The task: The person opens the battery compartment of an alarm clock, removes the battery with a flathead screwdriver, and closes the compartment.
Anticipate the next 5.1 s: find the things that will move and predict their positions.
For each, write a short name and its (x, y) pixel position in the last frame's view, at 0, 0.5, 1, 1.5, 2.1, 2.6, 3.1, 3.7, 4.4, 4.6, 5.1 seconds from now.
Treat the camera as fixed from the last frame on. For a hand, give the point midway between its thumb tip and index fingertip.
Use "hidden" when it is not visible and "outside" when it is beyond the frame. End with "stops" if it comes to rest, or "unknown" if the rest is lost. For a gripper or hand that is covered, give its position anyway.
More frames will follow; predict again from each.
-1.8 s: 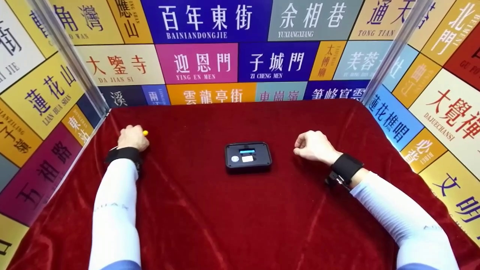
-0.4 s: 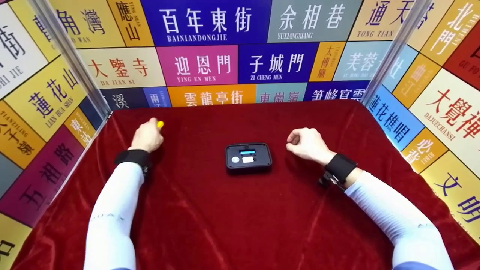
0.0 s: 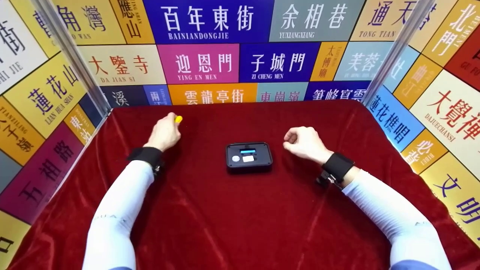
yellow-handled flathead screwdriver: (176, 121) (192, 122) (211, 124) (228, 127) (245, 131) (247, 130) (251, 132) (272, 128) (267, 132) (264, 134) (262, 131)
left hand: (182, 119) (198, 119) (217, 121) (235, 124) (251, 128) (256, 130) (260, 127) (259, 149) (257, 153) stops
right hand: (290, 139) (285, 139) (278, 138) (270, 136) (257, 128) (255, 127) (263, 120) (279, 104) (273, 114) (270, 115) (266, 117)

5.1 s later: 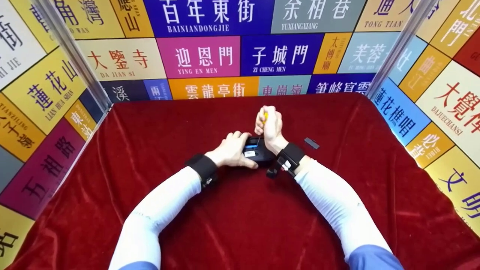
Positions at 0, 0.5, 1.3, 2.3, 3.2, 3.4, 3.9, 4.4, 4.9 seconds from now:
yellow-handled flathead screwdriver: (263, 126) (259, 127) (277, 134) (277, 133) (264, 127) (270, 130) (273, 134) (281, 125) (289, 118)
right hand: (268, 111) (264, 113) (293, 120) (292, 118) (266, 113) (280, 113) (289, 116) (294, 110) (300, 98)

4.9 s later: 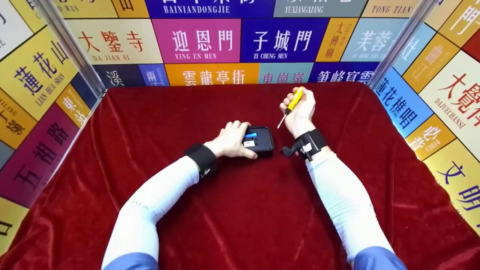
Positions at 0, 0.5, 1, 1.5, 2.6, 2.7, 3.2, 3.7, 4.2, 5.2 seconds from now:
yellow-handled flathead screwdriver: (290, 107) (306, 104) (317, 103) (332, 109) (333, 127) stops
right hand: (302, 87) (313, 79) (325, 80) (341, 87) (340, 111) (340, 113) (337, 117) (339, 115) (335, 107) (299, 114)

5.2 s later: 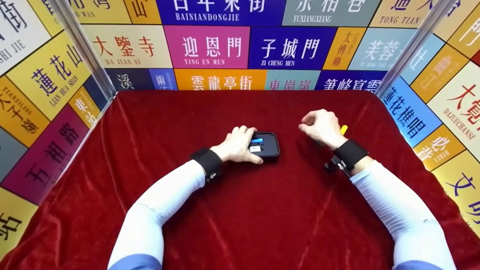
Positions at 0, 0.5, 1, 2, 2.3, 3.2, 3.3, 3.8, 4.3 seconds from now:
blue battery: (257, 140) (257, 140) (257, 140) (256, 140) (257, 140) (255, 138) (255, 138) (256, 137) (267, 132)
right hand: (306, 120) (292, 125) (278, 129) (266, 140) (265, 139) (261, 132) (261, 133) (262, 131) (275, 125)

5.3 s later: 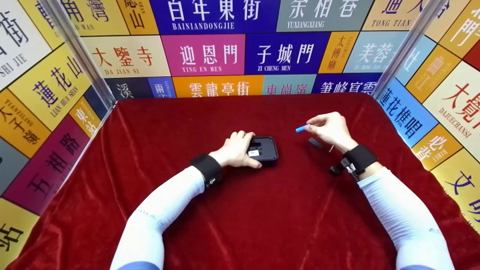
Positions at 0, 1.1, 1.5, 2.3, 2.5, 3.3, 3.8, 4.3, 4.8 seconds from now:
blue battery: (302, 128) (314, 130) (315, 131) stops
small black battery cover: (316, 143) (316, 143) (316, 143) (316, 143) (316, 143) (316, 143) (314, 142) (313, 142) (303, 137)
left hand: (262, 147) (262, 147) (262, 147) (262, 148) (262, 147) (255, 146) (250, 148) stops
right hand: (311, 122) (322, 126) (323, 128) (325, 129) (324, 129) (320, 137) (318, 139) (318, 140) (309, 131)

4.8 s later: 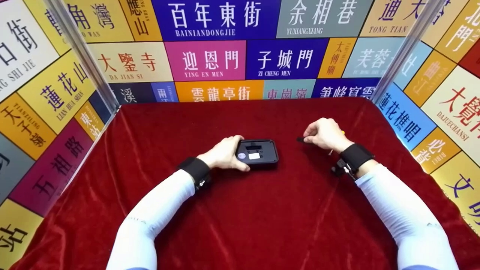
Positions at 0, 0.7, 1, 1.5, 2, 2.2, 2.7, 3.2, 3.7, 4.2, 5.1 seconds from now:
small black battery cover: (303, 140) (266, 139) (255, 142) (251, 146) (251, 147) (251, 147) (252, 147) (251, 147) (252, 147) (253, 147) hidden
right hand: (308, 135) (271, 133) (262, 136) (257, 140) (257, 140) (257, 140) (257, 141) (258, 147) (259, 149) (266, 155) (270, 151)

